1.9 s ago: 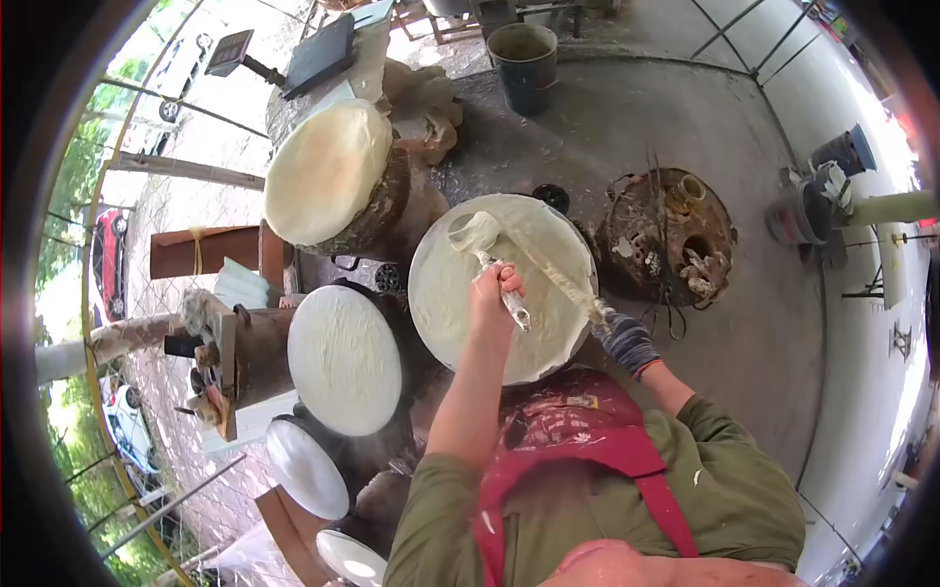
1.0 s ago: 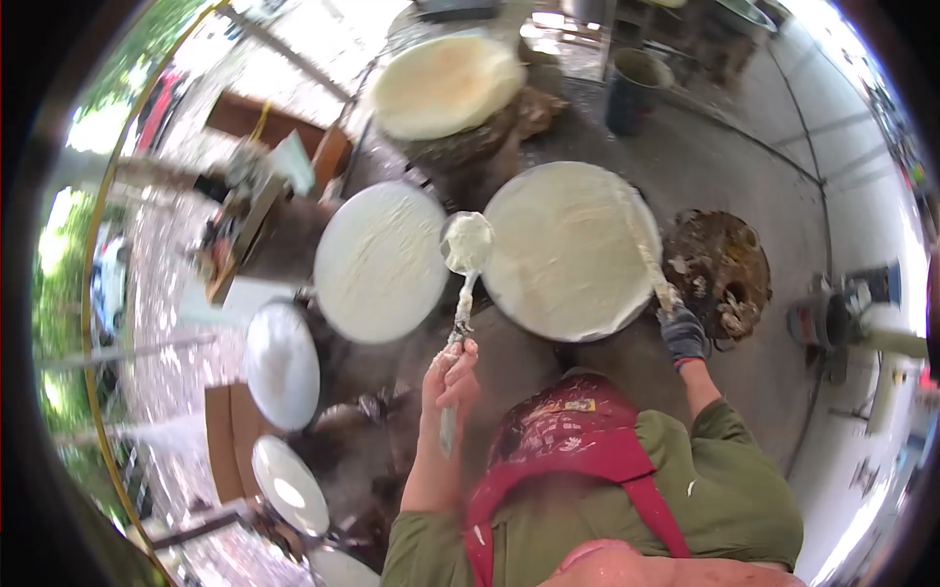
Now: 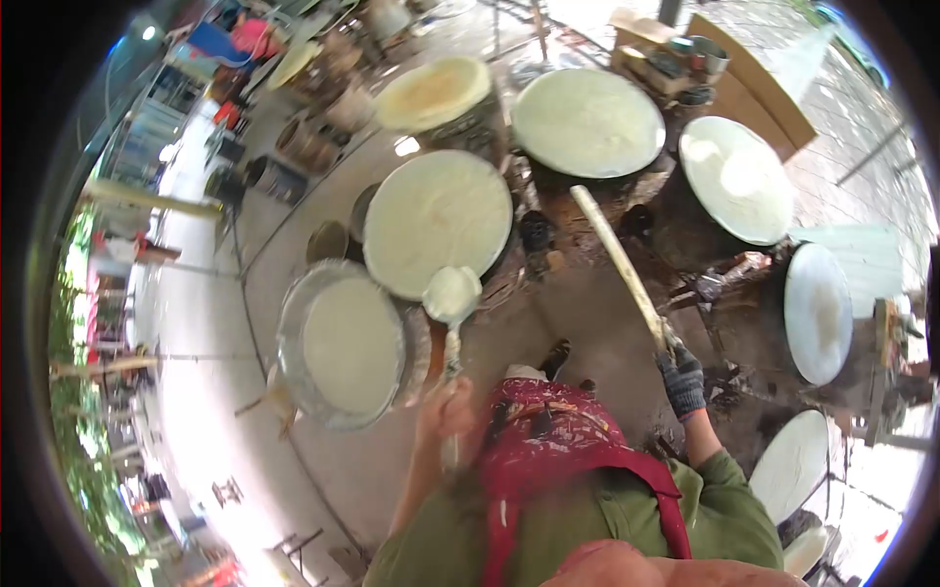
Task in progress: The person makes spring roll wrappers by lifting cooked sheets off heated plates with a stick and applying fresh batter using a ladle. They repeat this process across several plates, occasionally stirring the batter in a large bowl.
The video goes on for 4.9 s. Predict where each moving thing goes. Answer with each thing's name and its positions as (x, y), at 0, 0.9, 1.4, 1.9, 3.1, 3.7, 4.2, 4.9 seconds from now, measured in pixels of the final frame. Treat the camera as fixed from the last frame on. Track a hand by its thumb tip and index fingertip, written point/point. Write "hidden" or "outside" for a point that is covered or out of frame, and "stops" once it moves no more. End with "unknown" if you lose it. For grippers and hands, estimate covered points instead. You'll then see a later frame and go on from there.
metal ladle: (452, 345) (280, 408) (279, 395) (286, 334) (351, 355) (365, 391) (292, 454) (260, 352)
long flat wooden stick: (629, 276) (335, 288) (348, 143) outside (422, 232) (420, 399) (386, 445) (536, 373)
thin round wrapper sheet: (438, 223) (412, 222) (423, 173) (367, 65) (435, 88) stops
left hand: (447, 386)/(465, 385) (283, 431)/(291, 427) (283, 419)/(291, 413) (290, 358)/(299, 351) (344, 378)/(344, 379) (367, 404)/(373, 415) (295, 473)/(308, 471) (265, 380)/(279, 392)
right hand: (660, 352)/(667, 337) (354, 292)/(353, 274) (363, 148)/(362, 136) (376, 11)/(385, 6) (460, 284)/(462, 262) (454, 447)/(459, 429) (448, 499)/(447, 482) (528, 460)/(540, 444)

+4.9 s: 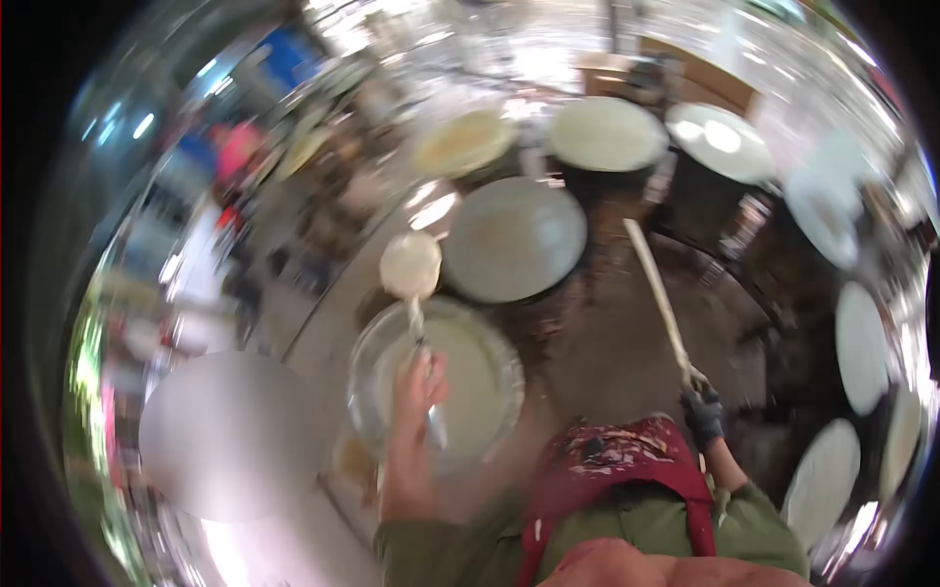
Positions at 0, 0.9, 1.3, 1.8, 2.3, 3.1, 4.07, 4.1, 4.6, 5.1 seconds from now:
metal ladle: (416, 317) (862, 217) (835, 207) (812, 150) (787, 145) (795, 154) (778, 161) (779, 162) (794, 178) (798, 163)
long flat wooden stick: (662, 305) (861, 286) (851, 252) (830, 230) (842, 238) (848, 236) (836, 212) (835, 215) (833, 221) (810, 218)
left hand: (421, 351)/(438, 364) (860, 220)/(859, 232) (834, 213)/(827, 209) (810, 157)/(808, 159) (784, 157)/(782, 158) (799, 171)/(798, 172) (780, 174)/(773, 176) (780, 174)/(773, 176) (790, 185)/(786, 181) (792, 168)/(790, 167)
right hand: (684, 387)/(686, 371) (850, 317)/(854, 313) (844, 262)/(846, 270) (827, 236)/(824, 243) (840, 249)/(841, 253) (849, 250)/(848, 251) (853, 235)/(850, 236) (852, 237)/(849, 239) (851, 247)/(848, 251) (812, 220)/(805, 221)

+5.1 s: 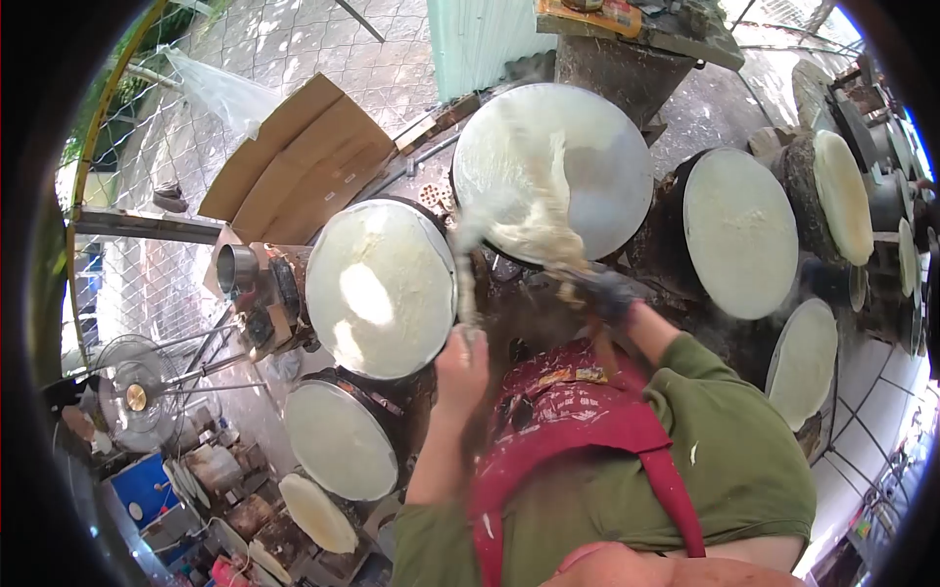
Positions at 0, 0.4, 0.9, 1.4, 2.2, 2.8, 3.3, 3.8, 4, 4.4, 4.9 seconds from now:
metal ladle: (466, 282) (393, 341) (460, 349) (512, 325) (544, 287) (578, 171) (565, 211) (465, 410) (415, 527) outside (411, 570)
long flat wooden stick: (558, 261) (578, 246) (616, 225) (628, 242) (651, 233) (630, 246) (623, 223) (570, 277) (484, 399) (417, 521) (409, 538)
left hand: (477, 333)/(471, 328) (419, 381)/(420, 380) (491, 383)/(495, 384) (544, 365)/(549, 369) (574, 333)/(578, 339) (583, 189)/(587, 200) (565, 231)/(580, 232) (477, 437)/(499, 434) (437, 545)/(449, 538) outside (419, 563)/(426, 567)
right hand: (566, 272)/(555, 270) (575, 265)/(576, 268) (625, 254)/(627, 254) (650, 263)/(650, 252) (665, 258)/(657, 262) (641, 272)/(634, 285) (651, 255)/(641, 273) (641, 309)/(638, 292) (560, 400)/(549, 380) (460, 513)/(450, 504) (434, 530)/(425, 523)

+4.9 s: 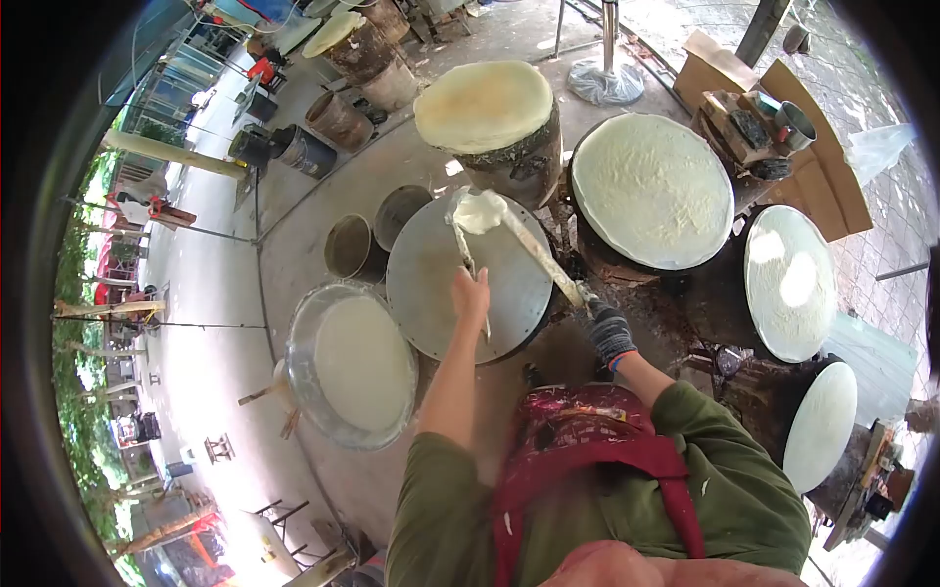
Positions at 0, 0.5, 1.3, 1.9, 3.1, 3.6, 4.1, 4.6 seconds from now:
metal ladle: (464, 249) (337, 292) (347, 366) (360, 382) (423, 390) (322, 394) (334, 436) (370, 435)
long flat wooden stick: (549, 264) (496, 272) (471, 274) (476, 235) (512, 325) (440, 339) (496, 348) (536, 288)
left hand: (484, 266)/(470, 274) (358, 321)/(356, 317) (369, 394)/(372, 396) (384, 404)/(388, 404) (426, 430)/(419, 429) (344, 425)/(347, 420) (359, 459)/(361, 458) (401, 460)/(404, 460)
right hand: (581, 312)/(583, 296) (514, 310)/(519, 308) (492, 289)/(500, 297) (510, 252)/(518, 260) (566, 327)/(563, 319) (455, 371)/(462, 366) (509, 377)/(515, 370) (566, 347)/(571, 338)

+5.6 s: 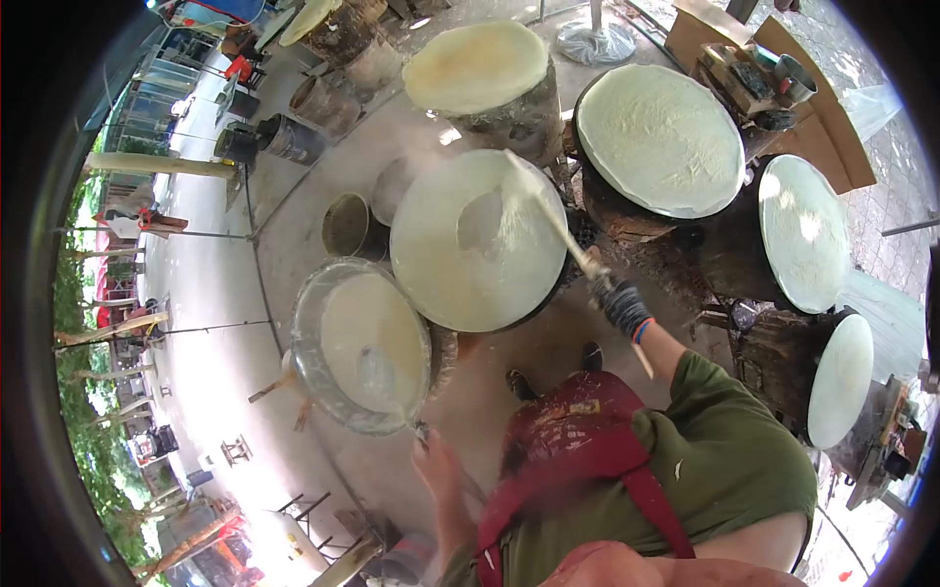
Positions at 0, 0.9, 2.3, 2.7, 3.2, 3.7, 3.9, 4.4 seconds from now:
metal ladle: (399, 408) (405, 341) (498, 376) (691, 524) (730, 569) (771, 526) (773, 529) (757, 536)
long flat wooden stick: (573, 247) (550, 239) (591, 420) (711, 574) outside outside outside outside
left hand: (431, 431)/(437, 436) (426, 363)/(429, 376) (480, 374)/(495, 390) (661, 527)/(661, 535) (717, 572)/(711, 578) (762, 524)/(756, 533) (764, 530)/(759, 536) (744, 542)/(741, 545)
right hand: (590, 279)/(586, 279) (585, 262)/(581, 251) (597, 452)/(608, 442) (681, 576)/(683, 586) outside outside outside outside

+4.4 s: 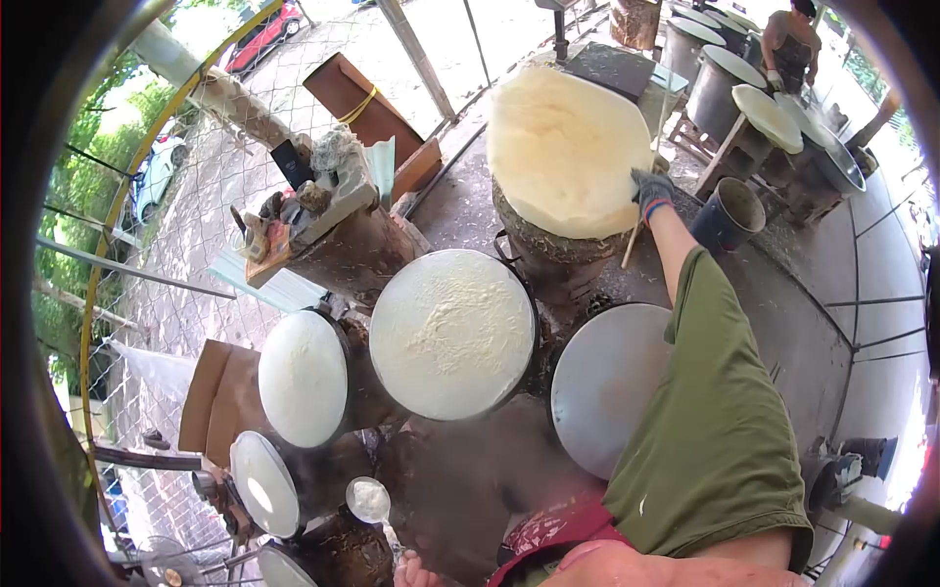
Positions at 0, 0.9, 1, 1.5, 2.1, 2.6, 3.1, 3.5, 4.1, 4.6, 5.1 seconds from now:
metal ladle: (388, 531) outside outside outside outside outside outside (693, 520) (630, 386) (555, 443) (545, 480)
long flat wooden stick: (651, 164) (436, 558) outside outside outside outside (605, 566) (733, 460) (687, 429) (693, 407) (679, 382)
thin round wrapper sheet: (568, 151) (578, 175) stops
left hand: (398, 550)/(407, 542) outside outside outside outside outside outside (676, 540)/(690, 544) (639, 421)/(627, 413) (567, 473)/(568, 475) (563, 506)/(568, 510)
right hand: (630, 170)/(636, 171) (492, 576)/(480, 562) outside outside outside outside (655, 584)/(654, 574) (733, 508)/(740, 492) (685, 454)/(681, 452) (701, 439)/(703, 429) (701, 410)/(697, 406)

